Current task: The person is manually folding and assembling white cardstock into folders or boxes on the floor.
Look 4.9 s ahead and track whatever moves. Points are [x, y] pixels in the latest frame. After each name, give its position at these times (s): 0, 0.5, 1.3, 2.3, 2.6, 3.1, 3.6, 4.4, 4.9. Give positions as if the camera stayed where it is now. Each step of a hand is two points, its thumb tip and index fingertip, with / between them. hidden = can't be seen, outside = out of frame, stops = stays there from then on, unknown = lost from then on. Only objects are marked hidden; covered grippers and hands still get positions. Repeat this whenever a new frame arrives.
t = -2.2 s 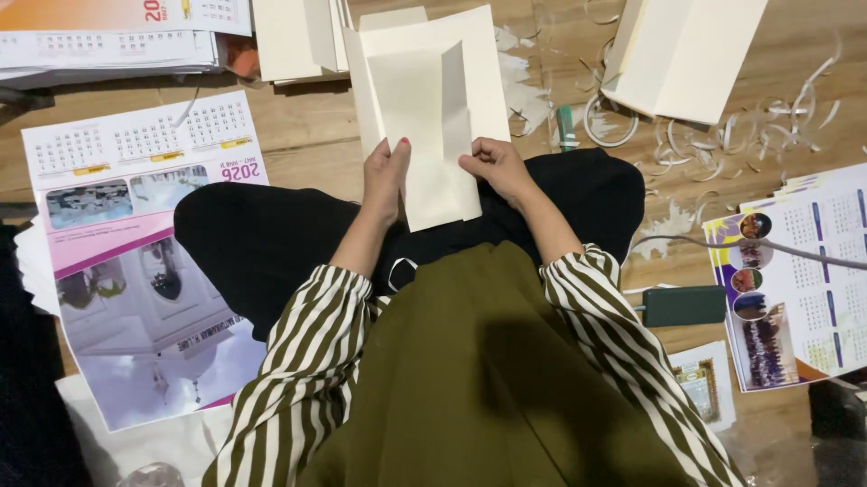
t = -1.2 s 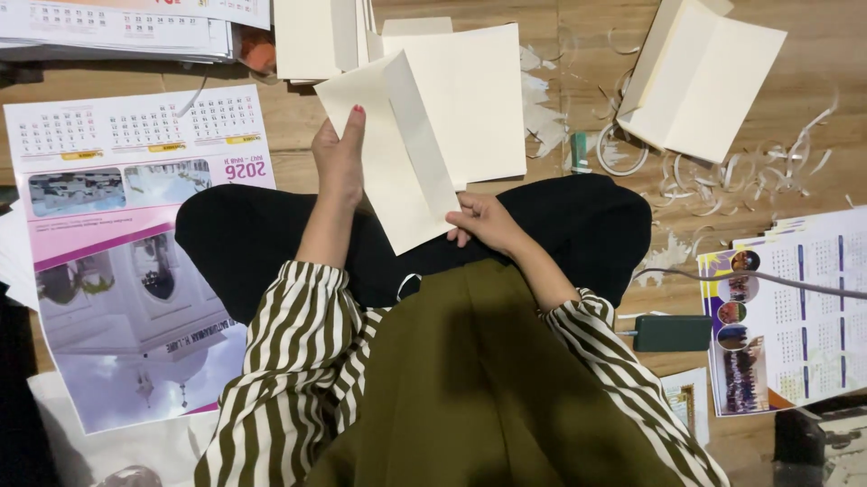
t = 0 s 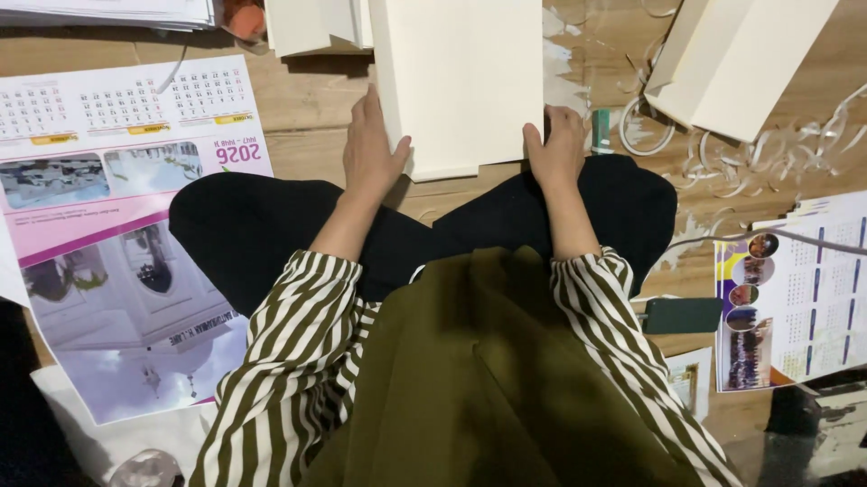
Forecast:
left hand: [404, 142]/[370, 86] [444, 175]/[447, 109] [437, 171]/[439, 122] [433, 83]/outside [442, 82]/[426, 4] [423, 147]/[441, 26] [428, 152]/[441, 25] [428, 154]/[441, 32] [430, 154]/[441, 34]
right hand: [530, 128]/[549, 111] [469, 154]/[473, 114] [461, 161]/[466, 126] [462, 168]/[455, 74] [459, 165]/[455, 67] [455, 164]/[449, 51] [450, 156]/[450, 46] outside outside

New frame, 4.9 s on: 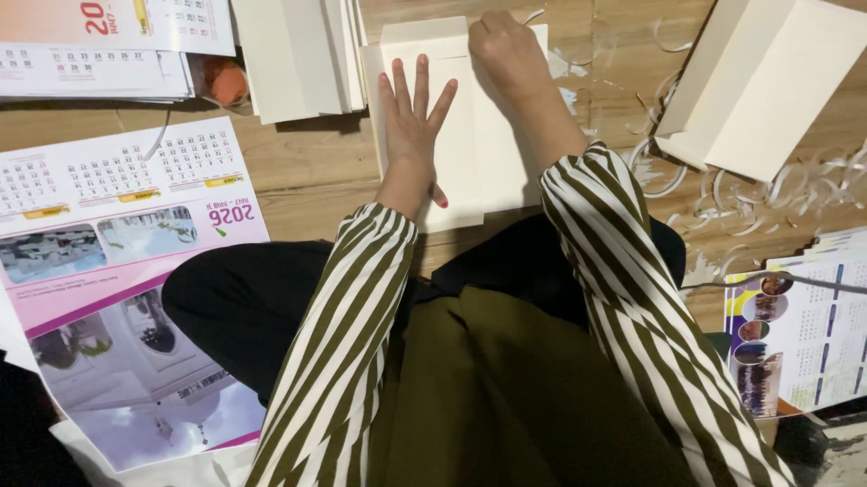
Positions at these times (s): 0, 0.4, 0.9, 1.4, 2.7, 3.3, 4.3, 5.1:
right hand: [487, 34]/[484, 38] [480, 33]/[479, 32] [479, 34]/[478, 26] [489, 30]/[480, 18] [492, 25]/[493, 25] [487, 27]/[483, 22] [734, 33]/[733, 26] [501, 193]/[507, 201]

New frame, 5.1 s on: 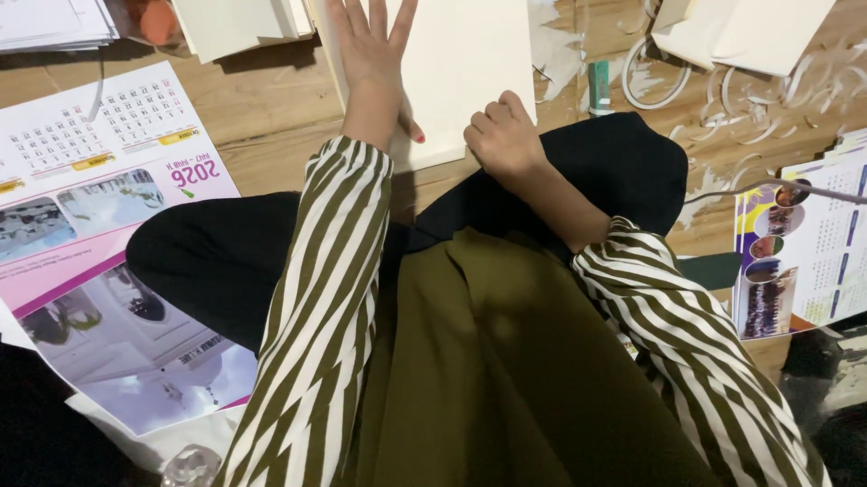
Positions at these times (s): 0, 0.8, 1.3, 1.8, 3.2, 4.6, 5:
cream cardstock folder: [436, 65] [436, 66] [436, 67] [433, 67] [426, 49] [400, 58] [392, 55]
left hand: [410, 140]/outside [412, 139]/outside [412, 140]/outside [414, 141]/outside [410, 141]/outside [401, 94]/[382, 5] [376, 114]/outside
right hand: [474, 129]/[481, 138] [478, 140]/[476, 128] [477, 139]/[479, 132] [480, 145]/[478, 141] [487, 141]/[457, 105] [391, 58]/outside [388, 56]/outside

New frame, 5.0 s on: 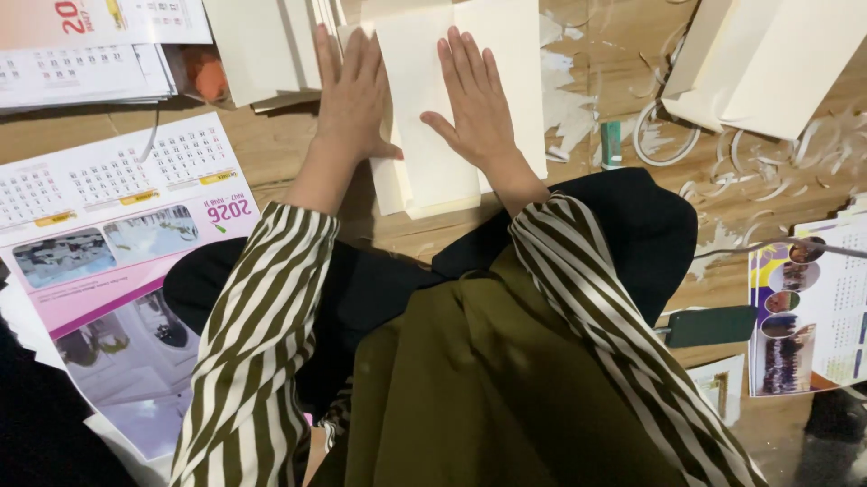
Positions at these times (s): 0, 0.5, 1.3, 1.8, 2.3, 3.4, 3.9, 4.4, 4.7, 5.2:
cream cardstock folder: [420, 108] [425, 99] [434, 109] [426, 107] [432, 98] [448, 127] [457, 9] [266, 4] [241, 49] [241, 49]
flat cream cardstock blank: hidden hidden hidden hidden hidden [449, 162] [449, 162] [449, 162] [449, 162] [452, 132]
left hand: [400, 158]/[381, 51] [421, 146]/[430, 16] [417, 69]/[437, 3] [409, 85]/[435, 9] [422, 117]/[430, 8] [423, 154]/[354, 119] [417, 160]/[381, 124] [432, 160]/[408, 122] [450, 184]/[440, 133] [457, 180]/[438, 124]
right hand: [417, 111]/[443, 44] [421, 100]/[447, 34] [450, 248]/[469, 184] [457, 203]/[462, 184] [465, 50]/[478, 56] [524, 158]/[520, 149] [539, 0]/outside outside [461, 89]/[465, 67] [519, 149]/[555, 114]

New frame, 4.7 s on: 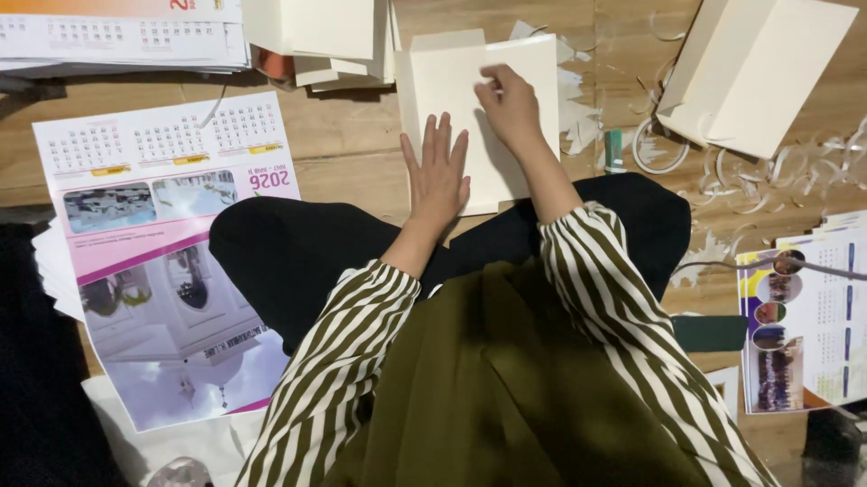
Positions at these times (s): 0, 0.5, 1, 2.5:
flat cream cardstock blank: [477, 122] [479, 113] [471, 105] [468, 93]
left hand: [465, 179]/[459, 132] [470, 179]/[456, 128] [455, 211]/[458, 153] [434, 128]/[433, 21]
right hand: [481, 91]/[485, 75] [526, 152]/[558, 122] [480, 198]/[484, 146] [468, 187]/[463, 114]

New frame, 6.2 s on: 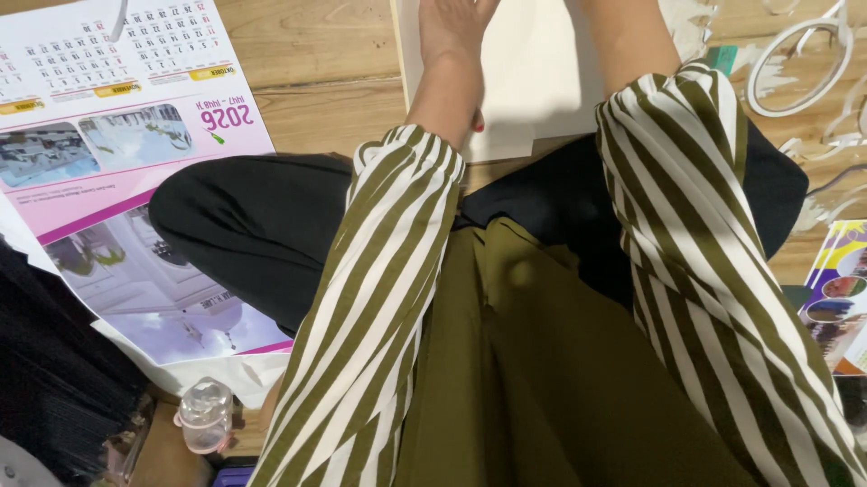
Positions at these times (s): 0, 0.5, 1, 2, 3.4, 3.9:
flat cream cardstock blank: hidden [511, 47] [524, 43] outside [516, 15] [519, 13]

